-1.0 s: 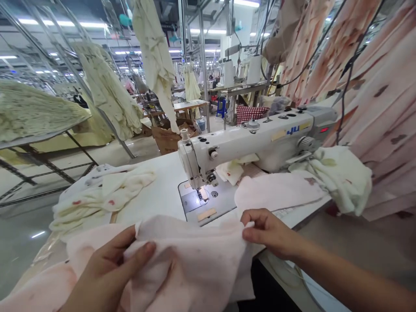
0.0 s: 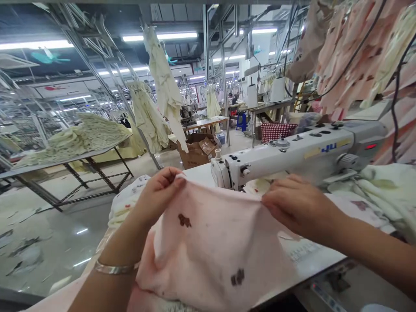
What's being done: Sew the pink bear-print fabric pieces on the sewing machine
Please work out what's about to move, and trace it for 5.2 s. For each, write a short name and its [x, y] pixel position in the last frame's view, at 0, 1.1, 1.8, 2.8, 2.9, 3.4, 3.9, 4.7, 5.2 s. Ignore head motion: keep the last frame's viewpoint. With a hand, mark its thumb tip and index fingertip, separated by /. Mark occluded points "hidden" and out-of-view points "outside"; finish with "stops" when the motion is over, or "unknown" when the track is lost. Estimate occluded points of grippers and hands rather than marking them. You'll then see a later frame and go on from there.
large pink bear-print fabric panel: [208, 247] [192, 240] [205, 237] [186, 223] [181, 216] [191, 229] [196, 246] [177, 261] [181, 258]
left hand: [188, 185]/[182, 188] [234, 228]/[233, 216] [244, 236]/[244, 228] [229, 224]/[225, 214] [225, 215]/[219, 210] [232, 251]/[234, 233] [245, 290]/[251, 271] [235, 263]/[236, 268] [231, 261]/[239, 249]
right hand: [267, 206]/[265, 213] [288, 277]/[278, 277] [273, 262]/[269, 262] [242, 227]/[239, 228] [239, 218]/[236, 220] [248, 267]/[247, 268] unknown

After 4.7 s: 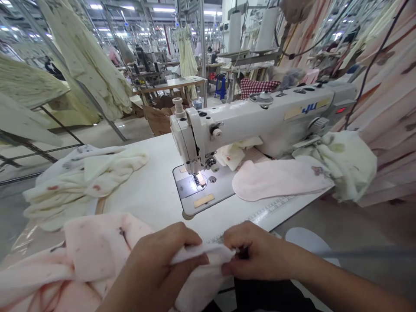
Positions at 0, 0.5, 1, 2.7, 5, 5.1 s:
large pink bear-print fabric panel: [110, 260] [113, 259] [157, 254] [139, 215] [136, 193] [142, 188]
left hand: [195, 245]/[196, 249] [191, 244]/[201, 229] unknown
right hand: [226, 275]/[230, 273] outside/[200, 240] [224, 280]/[207, 235] [208, 176]/[211, 176] [205, 181]/[211, 176] [207, 179]/[211, 176]

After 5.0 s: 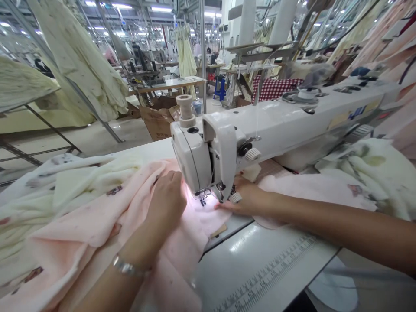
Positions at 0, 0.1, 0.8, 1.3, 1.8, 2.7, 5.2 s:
large pink bear-print fabric panel: [120, 230] [130, 221] [135, 222] [137, 220] [137, 220] [133, 219] [136, 241]
left hand: [181, 189]/[186, 192] [186, 196]/[190, 199] [202, 222]/[204, 232] [209, 235]/[212, 236] [207, 230]/[208, 232] [204, 219]/[206, 219] [188, 257]/[182, 236]
right hand: [215, 204]/[222, 197] [216, 202]/[222, 197] [227, 271]/[207, 248] [223, 233]/[218, 230] [217, 238]/[215, 231] [214, 236]/[215, 226] [221, 205]/[226, 203]

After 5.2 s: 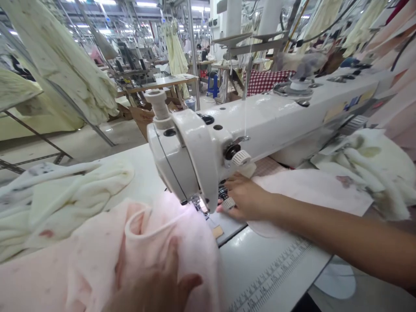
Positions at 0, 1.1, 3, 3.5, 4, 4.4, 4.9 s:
large pink bear-print fabric panel: [124, 256] [1, 295] stops
small rounded pink fabric piece: [312, 191] [312, 191] [312, 191] [312, 191] [312, 191] [312, 191] [277, 207]
left hand: [182, 267]/[176, 244] outside outside/[195, 281] [197, 283]/[204, 270] [208, 251]/[195, 219] [254, 288]/[223, 236] [231, 275]/[216, 228]
right hand: [215, 208]/[221, 206] [217, 225]/[215, 225] outside unknown

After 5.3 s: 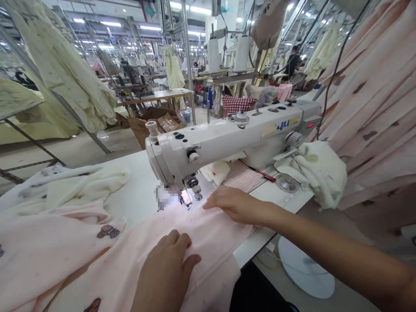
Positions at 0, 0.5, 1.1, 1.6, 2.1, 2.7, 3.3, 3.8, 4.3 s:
large pink bear-print fabric panel: [133, 264] [131, 280] [149, 270] [145, 264] [146, 254] [155, 251] [150, 252] [146, 235] [140, 251]
small rounded pink fabric piece: [208, 234] [214, 229] [197, 267] [201, 264] [200, 260] [197, 258] [197, 257] [166, 241] [180, 246]
left hand: [189, 252]/[189, 254] [195, 245]/[187, 254] [178, 207]/[181, 216] [185, 221]/[188, 215] [189, 221]/[187, 205] [202, 252]/[196, 223] [195, 251]/[198, 224] [168, 208]/[172, 193] [175, 229]/[167, 209]
right hand: [216, 205]/[204, 210] [243, 180]/[230, 185] [235, 284]/[227, 279] [238, 269]/[230, 269] [235, 261]/[227, 261] [237, 257]/[230, 257] [230, 261]/[221, 258] [189, 221]/[186, 222] [191, 254]/[188, 239]

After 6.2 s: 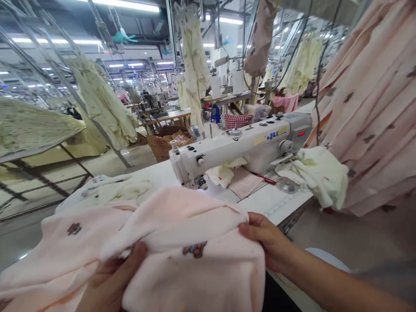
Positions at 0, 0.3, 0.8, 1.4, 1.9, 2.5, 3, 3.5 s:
large pink bear-print fabric panel: [192, 256] [201, 266] [188, 272] [146, 272] [173, 249] [184, 235] [175, 230] [172, 231]
left hand: [148, 243]/[149, 231] [167, 249]/[153, 236] [157, 252]/[160, 243] [164, 214]/[165, 220] [194, 220]/[194, 213] [200, 217]/[199, 204] [214, 226]/[208, 211] [214, 247]/[211, 231]
right hand: [242, 229]/[232, 225] [236, 224]/[237, 216] [237, 227]/[231, 226] [229, 294]/[217, 296] [232, 265]/[227, 267] [235, 256]/[231, 257] [214, 223]/[212, 228] [217, 233]/[212, 229]

